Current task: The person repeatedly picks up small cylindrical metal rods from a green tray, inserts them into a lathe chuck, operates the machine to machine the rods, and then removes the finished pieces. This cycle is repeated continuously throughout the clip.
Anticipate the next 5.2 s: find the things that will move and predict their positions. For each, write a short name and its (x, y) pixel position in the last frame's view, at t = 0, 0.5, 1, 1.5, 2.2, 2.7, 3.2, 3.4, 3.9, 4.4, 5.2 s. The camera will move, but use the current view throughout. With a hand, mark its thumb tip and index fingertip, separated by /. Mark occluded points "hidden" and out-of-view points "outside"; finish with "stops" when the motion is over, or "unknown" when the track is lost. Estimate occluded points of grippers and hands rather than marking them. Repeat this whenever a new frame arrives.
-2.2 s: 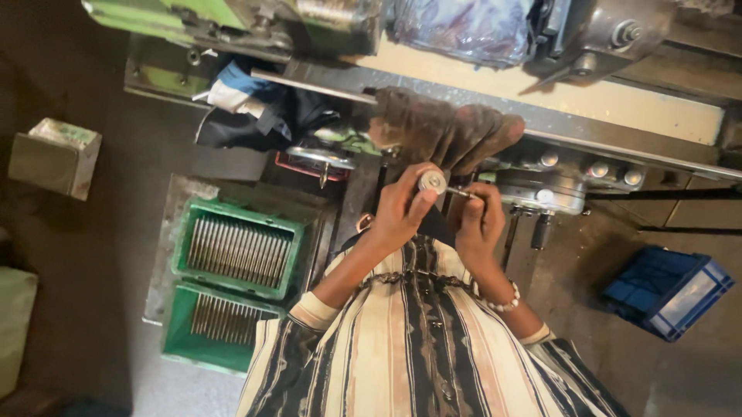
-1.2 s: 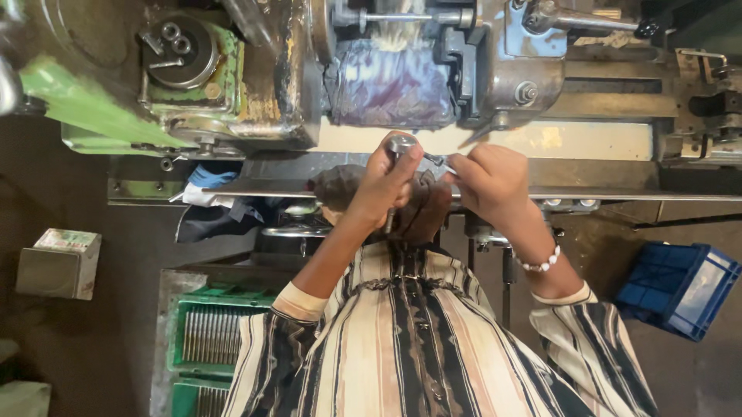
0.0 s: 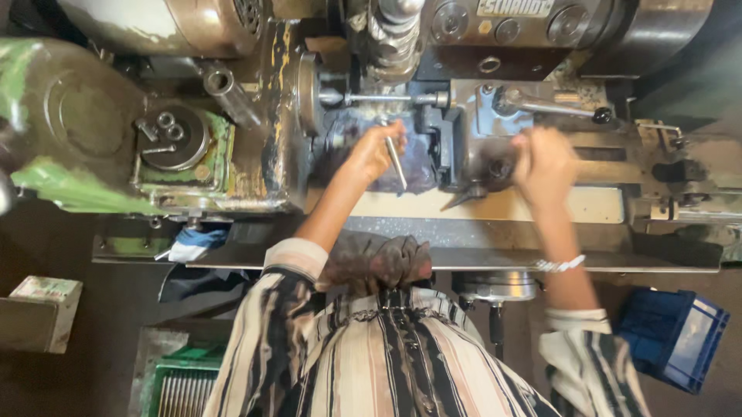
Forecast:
steel rod: (395, 160) (382, 105) (368, 101) (371, 93) (372, 87) (372, 87) hidden hidden hidden hidden hidden
steel rod: (380, 98) (373, 91) (364, 108) (368, 102) (329, 122) (234, 348) (213, 344) (198, 365) (201, 397) outside (262, 397)
metal driving dog clamp: (384, 122) (355, 97) (343, 96) (341, 93) (339, 91) (339, 91) hidden hidden hidden hidden hidden
metal driving dog clamp: (348, 98) (340, 91) (337, 115) (338, 117) (327, 108) (211, 325) (213, 336) (198, 358) (202, 389) (201, 416) (237, 371)
tailstock lever with black knob: (556, 109) (542, 104) (545, 100) (540, 107) (552, 95) (552, 95) hidden hidden hidden hidden hidden
left hand: (397, 126)/(399, 128) (367, 75)/(367, 76) (349, 90)/(346, 88) (347, 95)/(348, 88) (339, 113)/(333, 109) (222, 305)/(228, 316) (233, 320)/(232, 325) (219, 337)/(219, 341) (222, 364)/(221, 376) (224, 386)/(211, 405) (268, 351)/(280, 357)
right hand: (517, 139)/(524, 139) (567, 124)/(583, 122) (571, 115)/(588, 110) (568, 126)/(581, 123) (563, 270)/(568, 264) (436, 282)/(440, 284) outside outside outside (251, 362)/(250, 375) (263, 356)/(268, 349)

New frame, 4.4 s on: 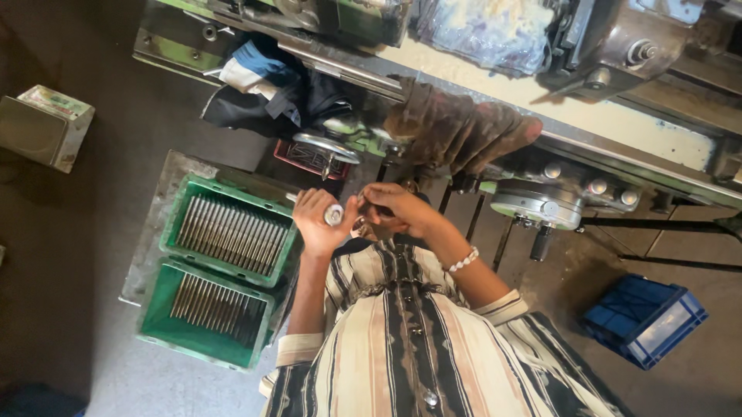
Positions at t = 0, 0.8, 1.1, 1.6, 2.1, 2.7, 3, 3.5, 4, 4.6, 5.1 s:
steel rod: (329, 215) (372, 229) (320, 241) (294, 263) hidden hidden hidden hidden hidden hidden hidden
steel rod: hidden hidden hidden hidden hidden (271, 303) (282, 285) (357, 183) (366, 207) (373, 234) (371, 226)
metal driving dog clamp: (335, 214) (376, 185) (436, 203) (451, 221) (443, 223) (442, 229) (423, 227) (373, 158) (370, 178) (409, 246) (377, 195)
left hand: (352, 197)/(335, 213) (373, 192)/(376, 205) (333, 229)/(318, 212) (301, 259)/(301, 251) (292, 304)/(287, 292) (281, 293)/(276, 293) (273, 270)/(274, 267) (360, 165)/(375, 169) (357, 178)/(374, 172) (404, 263)/(405, 230) (365, 193)/(377, 197)
right hand: (370, 189)/(365, 202) (382, 188)/(385, 183) (447, 204)/(453, 203) (462, 220)/(465, 217) (453, 220)/(456, 218) (451, 226)/(455, 224) (428, 224)/(432, 220) (393, 167)/(397, 163) (386, 196)/(397, 186) (411, 233)/(415, 248) (429, 195)/(426, 193)

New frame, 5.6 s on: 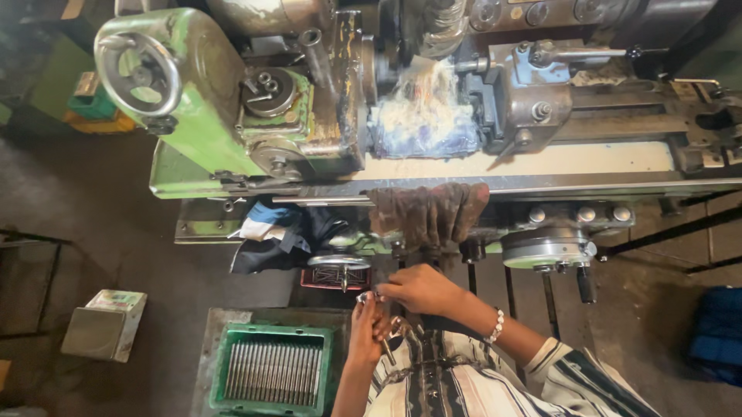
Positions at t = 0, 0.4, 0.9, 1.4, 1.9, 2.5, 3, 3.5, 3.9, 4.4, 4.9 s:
steel rod: (431, 69) (431, 69) (431, 69) (431, 69) (431, 69) (427, 86) (434, 108) (430, 108) (425, 100) stops
steel rod: (381, 335) (397, 305) (420, 227) (445, 161) (441, 127) (429, 103) (435, 108) (433, 107) (429, 97) (423, 93) (423, 91)
metal driving dog clamp: hidden hidden (408, 70) (408, 70) (408, 70) (403, 84) (409, 102) (406, 103) (401, 95) (394, 95) (394, 98)
metal driving dog clamp: (366, 298) (387, 263) (418, 178) (454, 109) (428, 99) (416, 90) (417, 94) (414, 94) (409, 85) (401, 83) (399, 86)
tailstock lever with black knob: (589, 53) (589, 53) (589, 53) (589, 53) (589, 53) (570, 81) (574, 71) (571, 73) stops
left hand: (370, 295)/(375, 304) (396, 262)/(405, 270) (420, 191)/(416, 198) (455, 133)/(454, 138) (437, 106)/(433, 105) (419, 75)/(420, 78) (418, 95)/(418, 97) (418, 96)/(416, 97) (412, 87)/(410, 88) (403, 82)/(401, 86) (402, 86)/(405, 86)
right hand: (395, 297)/(384, 289) (411, 263)/(415, 253) (450, 181)/(458, 174) (480, 113)/(495, 116) (576, 69)/(594, 76) (604, 88)/(610, 88) (605, 69)/(608, 70) (598, 76)/(609, 71) (595, 78)/(609, 71) (596, 78)/(609, 73) (595, 85)/(609, 81)

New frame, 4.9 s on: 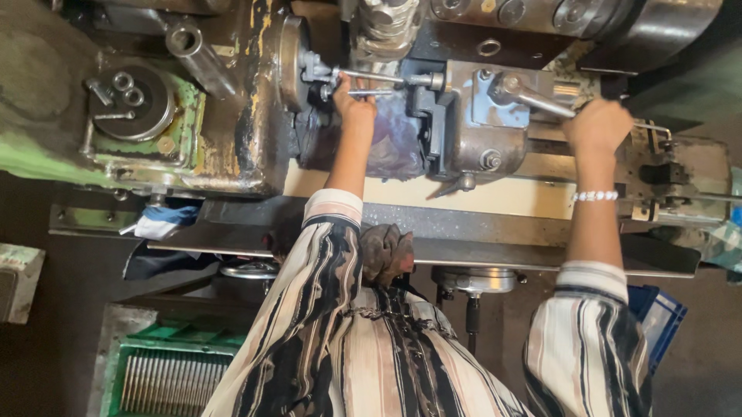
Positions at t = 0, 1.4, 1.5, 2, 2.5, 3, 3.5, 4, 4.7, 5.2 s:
steel rod: (362, 93) (328, 154) (299, 192) (223, 358) (207, 402) outside outside outside (215, 406) (221, 411)
metal driving dog clamp: (326, 93) (316, 118) (301, 171) (230, 335) (224, 377) (183, 394) (179, 415) (194, 405) (277, 366) (346, 364)
tailstock lever with black knob: (545, 104) (563, 98) (563, 98) (563, 98) (563, 98) (563, 98) (563, 98) (563, 98) hidden hidden
left hand: (340, 71)/(346, 70) (332, 127)/(334, 129) (314, 183)/(298, 173) (258, 316)/(253, 314) (254, 343)/(240, 353) (210, 350)/(215, 363) (208, 373)/(200, 390) (207, 376)/(202, 386) (250, 353)/(234, 351) (255, 382)/(254, 372)
right hand: (571, 123)/(589, 122) (465, 241)/(469, 235) (458, 239)/(467, 238) (315, 308)/(312, 312) (269, 331)/(264, 346) (226, 337)/(220, 342) (232, 351)/(234, 366) (237, 345)/(241, 363) (320, 335)/(326, 329) (385, 342)/(389, 339)

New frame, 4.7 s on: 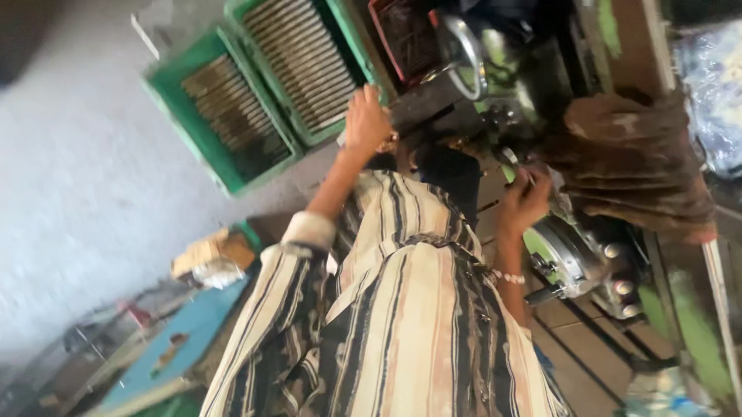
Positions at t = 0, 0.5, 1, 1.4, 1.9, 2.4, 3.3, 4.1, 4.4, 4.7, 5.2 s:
steel rod: (361, 124) (329, 132) hidden hidden hidden hidden hidden hidden hidden hidden hidden
steel rod: hidden hidden hidden hidden hidden (278, 165) (501, 141) (495, 161) (493, 180) (525, 140) (550, 159)
metal driving dog clamp: (511, 159) (513, 210) (506, 211) (500, 212) (495, 203) (495, 200) (546, 124) (538, 176) (508, 228) (548, 175) (621, 122)
left hand: (384, 109)/(375, 92) (339, 133)/(346, 125) (276, 147)/(274, 133) (284, 161)/(293, 146) (295, 160)/(301, 150) (288, 171)/(292, 157) (537, 120)/(529, 135) (545, 200)/(549, 165) (501, 244)/(536, 221) (544, 192)/(553, 164) (615, 127)/(584, 133)
right hand: (525, 168)/(529, 168) (519, 218)/(524, 218) (517, 217)/(521, 216) (511, 212)/(513, 212) (507, 208)/(509, 208) (507, 204)/(510, 203) (552, 148)/(563, 148) (555, 162)/(526, 186) (492, 210)/(490, 229) (563, 166)/(546, 192) (638, 162)/(674, 147)

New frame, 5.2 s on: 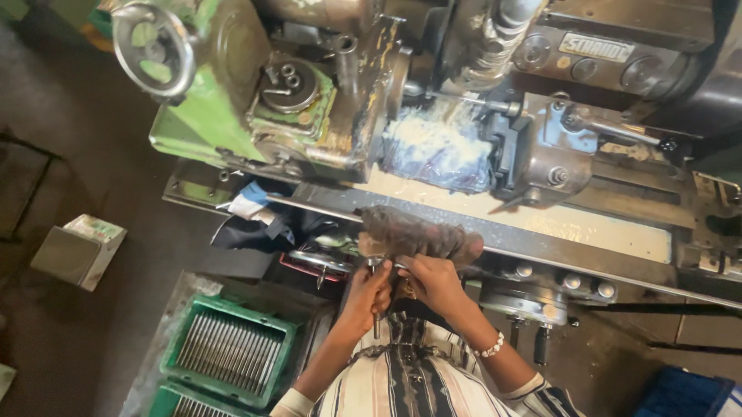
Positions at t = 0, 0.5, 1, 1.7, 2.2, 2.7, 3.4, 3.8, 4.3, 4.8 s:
steel rod: (454, 97) (454, 97) (454, 97) (449, 113) (455, 134) (450, 124) (443, 123) (440, 122) (434, 118) (434, 120)
steel rod: (376, 303) (432, 239) (465, 191) (455, 127) (456, 127) (455, 118) (448, 113) (447, 114) (441, 110) (440, 111)
metal driving dog clamp: (378, 263) (438, 206) (482, 155) (431, 121) (436, 118) (431, 113) (420, 110) (419, 110) stops
metal driving dog clamp: hidden (436, 96) (436, 96) (424, 107) (428, 130) (422, 127) (415, 126) (413, 129) (406, 125) (407, 128)
tailstock lever with black knob: (620, 132) (620, 132) (620, 132) (597, 145) (604, 137) (606, 138) (602, 140) (609, 134) (607, 123) (597, 139)
left hand: (386, 263)/(382, 275) (457, 211)/(448, 228) (493, 159)/(480, 172) (444, 105)/(445, 105) (443, 116)/(443, 115) (437, 108)/(436, 109) (423, 107)/(429, 108) (422, 108)/(429, 112) (418, 107)/(421, 107) (417, 108)/(423, 108)
right hand: (401, 273)/(400, 258) (469, 210)/(481, 207) (529, 161)/(528, 171) (632, 162)/(639, 164) (641, 147)/(651, 146) (643, 148)/(652, 148) (631, 157)/(640, 158) (648, 151)/(663, 147) (639, 131)/(656, 111) (623, 154)/(632, 152)

